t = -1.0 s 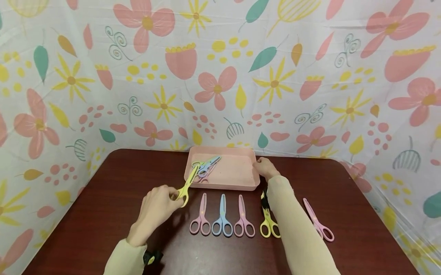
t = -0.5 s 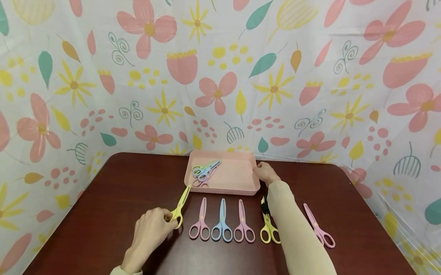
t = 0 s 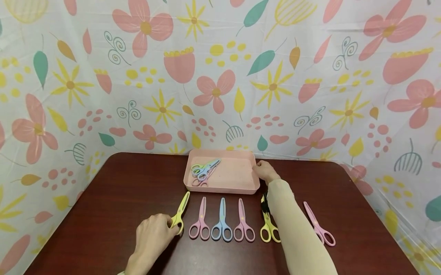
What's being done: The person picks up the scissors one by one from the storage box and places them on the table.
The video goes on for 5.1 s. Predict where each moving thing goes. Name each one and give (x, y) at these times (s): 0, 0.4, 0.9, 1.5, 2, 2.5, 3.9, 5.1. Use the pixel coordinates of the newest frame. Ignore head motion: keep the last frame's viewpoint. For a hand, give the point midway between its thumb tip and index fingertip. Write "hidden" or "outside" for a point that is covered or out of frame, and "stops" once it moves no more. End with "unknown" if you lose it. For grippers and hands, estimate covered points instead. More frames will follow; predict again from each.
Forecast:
left hand: (182, 230) (180, 232) (179, 229) (182, 229) (183, 228) (184, 227) (198, 186) (208, 172)

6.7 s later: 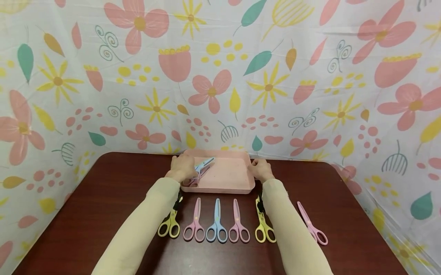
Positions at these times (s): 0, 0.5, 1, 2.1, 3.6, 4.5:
light blue scissors: (201, 167) (198, 165) (192, 166) (173, 187) (147, 214) (148, 217)
left hand: (202, 173) (198, 175) (189, 179) (172, 198) (149, 228) (150, 229)

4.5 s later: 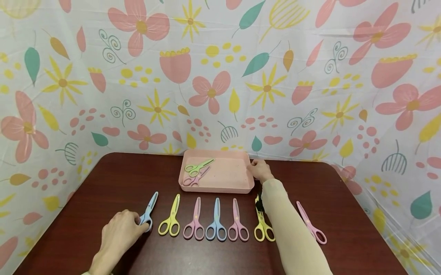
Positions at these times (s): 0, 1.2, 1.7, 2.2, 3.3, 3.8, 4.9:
left hand: (151, 227) (151, 228) (152, 226) (152, 215) (192, 170) (201, 171) (202, 169)

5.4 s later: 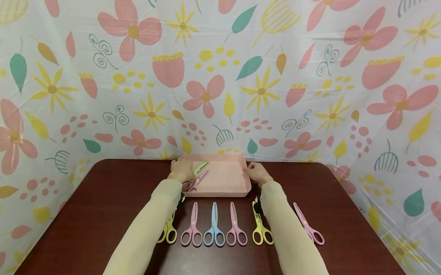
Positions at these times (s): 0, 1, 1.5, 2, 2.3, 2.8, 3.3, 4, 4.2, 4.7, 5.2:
light green scissors: (198, 168) (196, 166) (191, 166) (181, 171) (168, 179) (154, 191) (137, 203) (124, 216) (121, 220) stops
left hand: (201, 172) (197, 173) (189, 173) (178, 182) (169, 189) (155, 202) (139, 215) (125, 228) (123, 230) stops

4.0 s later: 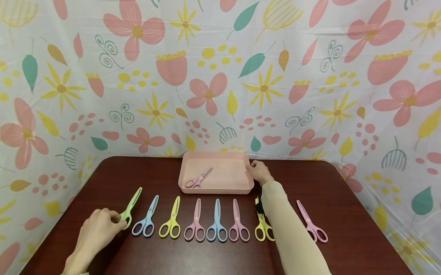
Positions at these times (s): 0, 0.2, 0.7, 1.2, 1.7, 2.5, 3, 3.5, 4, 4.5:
left hand: (131, 223) (128, 225) (127, 227) (129, 226) (131, 228) (141, 212) (167, 191) (193, 182) (202, 183) (203, 185)

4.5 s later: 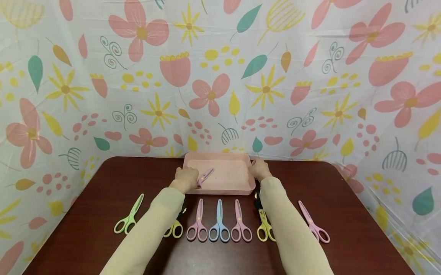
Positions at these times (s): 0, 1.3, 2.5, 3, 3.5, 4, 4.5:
pink scissors: (203, 178) (202, 179) (199, 176) (197, 174) (186, 173) (172, 179) (159, 186)
left hand: (205, 186) (204, 186) (198, 183) (195, 183) (186, 184) (174, 190) (162, 198)

